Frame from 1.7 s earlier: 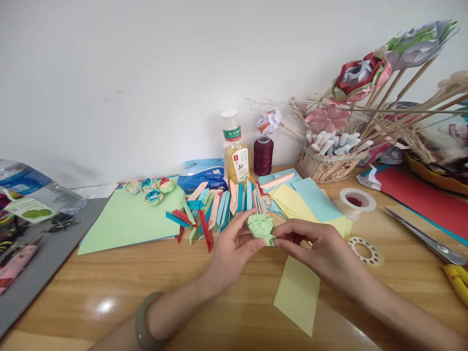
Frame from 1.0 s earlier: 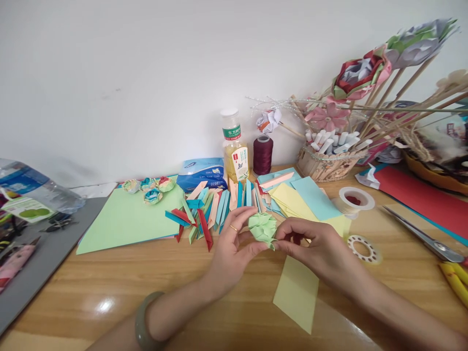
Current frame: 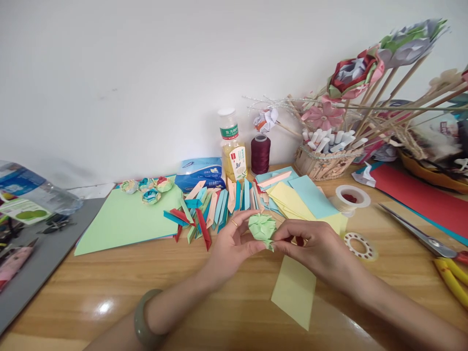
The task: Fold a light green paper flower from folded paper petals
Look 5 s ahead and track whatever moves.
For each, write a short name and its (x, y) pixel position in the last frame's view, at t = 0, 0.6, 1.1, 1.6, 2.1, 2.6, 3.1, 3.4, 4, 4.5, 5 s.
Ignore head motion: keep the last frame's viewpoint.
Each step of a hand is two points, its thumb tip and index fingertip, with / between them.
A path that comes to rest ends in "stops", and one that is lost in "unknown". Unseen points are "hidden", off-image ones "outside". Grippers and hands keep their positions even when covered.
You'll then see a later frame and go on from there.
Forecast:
light green paper flower: (262, 229) (259, 225) (261, 228) (260, 225) (262, 229) (262, 229) (260, 225) (260, 237) (259, 257) stops
left hand: (267, 244)/(260, 213) (263, 240)/(257, 210) (267, 244)/(260, 212) (266, 241)/(258, 212) (269, 244)/(261, 214) (269, 245)/(261, 215) (259, 230)/(259, 214) (255, 221)/(262, 221) (263, 229)/(265, 252) (260, 224)/(264, 250) (260, 227)/(264, 251)
right hand: (271, 239)/(275, 250) (271, 238)/(271, 249) (269, 241)/(275, 252) (271, 239)/(269, 249) (270, 241)/(277, 251) (273, 241)/(279, 251) (270, 236)/(268, 246) (280, 236)/(272, 239) (273, 251)/(269, 258) (277, 249)/(271, 254) (275, 247)/(266, 248)

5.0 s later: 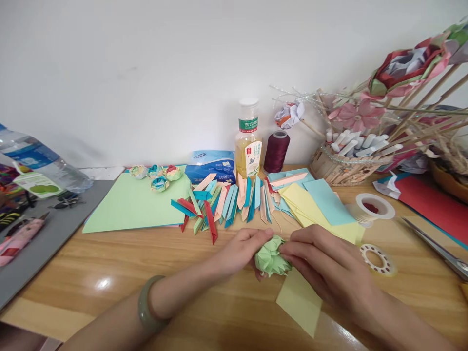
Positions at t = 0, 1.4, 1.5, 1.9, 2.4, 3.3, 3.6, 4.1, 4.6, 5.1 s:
light green paper flower: (271, 256) (278, 230) (277, 229) (275, 226) (273, 228) (272, 227) (274, 231) (287, 244) (285, 240) (280, 228)
left hand: (274, 227)/(275, 253) (270, 234)/(271, 205) (270, 237)/(271, 205) (269, 234)/(268, 205) (250, 205)/(276, 215) (273, 239)/(270, 212) (276, 246)/(272, 214) (268, 232)/(285, 220) (274, 240)/(284, 219) (277, 246)/(281, 216)
right hand: (290, 250)/(281, 250) (304, 239)/(298, 236) (304, 238)/(298, 235) (304, 235)/(296, 232) (303, 241)/(292, 246) (291, 228)/(286, 222) (293, 229)/(288, 225) (297, 223)/(292, 229) (304, 226)/(299, 232) (291, 234)/(286, 242)

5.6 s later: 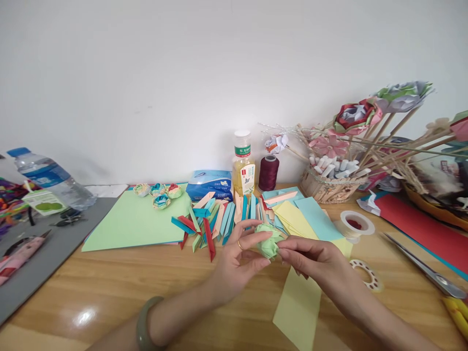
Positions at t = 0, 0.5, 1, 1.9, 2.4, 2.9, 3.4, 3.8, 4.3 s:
left hand: (268, 263)/(270, 233) (269, 258)/(266, 225) (272, 264)/(263, 224) (275, 270)/(266, 225) (274, 273)/(266, 226) (276, 270)/(267, 228) stops
right hand: (277, 248)/(272, 254) (283, 248)/(281, 259) (278, 252)/(268, 256) (280, 255)/(282, 268) (278, 259)/(278, 274) (275, 259)/(281, 276) (279, 257)/(281, 271) (276, 260)/(280, 271) (276, 258)/(282, 271)

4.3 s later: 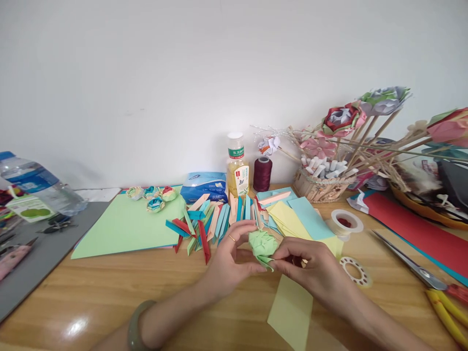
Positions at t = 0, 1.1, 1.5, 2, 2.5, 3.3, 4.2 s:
light green paper flower: (263, 247) (260, 243) (259, 245) (259, 242) (262, 247) (260, 246) (256, 239)
left hand: (268, 273)/(258, 231) (265, 267)/(255, 228) (264, 267)/(254, 229) (263, 264)/(254, 228) (267, 270)/(258, 230) (265, 269)/(255, 232) (248, 238)/(255, 230)
right hand: (269, 259)/(275, 271) (272, 254)/(269, 266) (274, 256)/(271, 267) (274, 260)/(260, 262) (266, 258)/(273, 273) (271, 256)/(274, 270) (280, 254)/(270, 251)

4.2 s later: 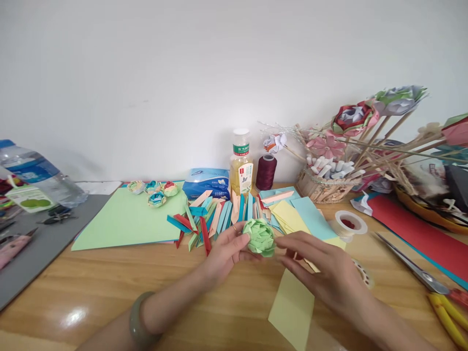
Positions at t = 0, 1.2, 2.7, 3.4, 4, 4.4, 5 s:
light green paper flower: (260, 237) (269, 264) (264, 255) (263, 255) (272, 260) (268, 256) (265, 240)
left hand: (252, 236)/(259, 229) (281, 294)/(277, 242) (274, 284)/(270, 239) (274, 280)/(270, 235) (258, 251)/(275, 237) (263, 253)/(271, 238) (260, 250)/(263, 239)
right hand: (285, 253)/(275, 249) (277, 252)/(273, 260) (286, 265)/(283, 264) (284, 258)/(278, 253) (289, 251)/(279, 253) (276, 251)/(276, 259) (279, 250)/(274, 258)

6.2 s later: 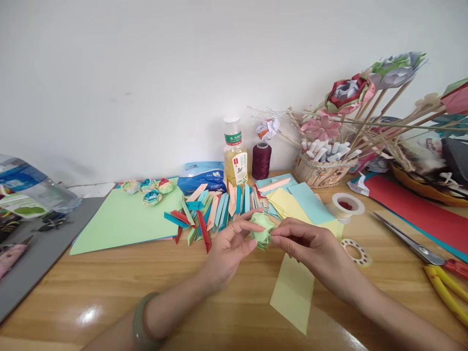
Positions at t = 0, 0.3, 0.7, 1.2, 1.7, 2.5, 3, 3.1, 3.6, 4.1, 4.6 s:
left hand: (258, 241)/(261, 232) (257, 240)/(261, 231) (257, 240)/(260, 231) (262, 246)/(268, 241) (258, 244)/(260, 242) (262, 248)/(262, 249) (264, 252)/(263, 251) (266, 256)/(265, 252) (258, 237)/(261, 213) stops
right hand: (272, 236)/(268, 244) (273, 235)/(267, 241) (273, 236)/(266, 243) (281, 237)/(274, 242) (273, 236)/(267, 243) (275, 242)/(268, 249) (276, 242)/(269, 251) (275, 243)/(269, 253) (275, 244)/(274, 254) (272, 243)/(266, 248) (270, 246)/(271, 255)

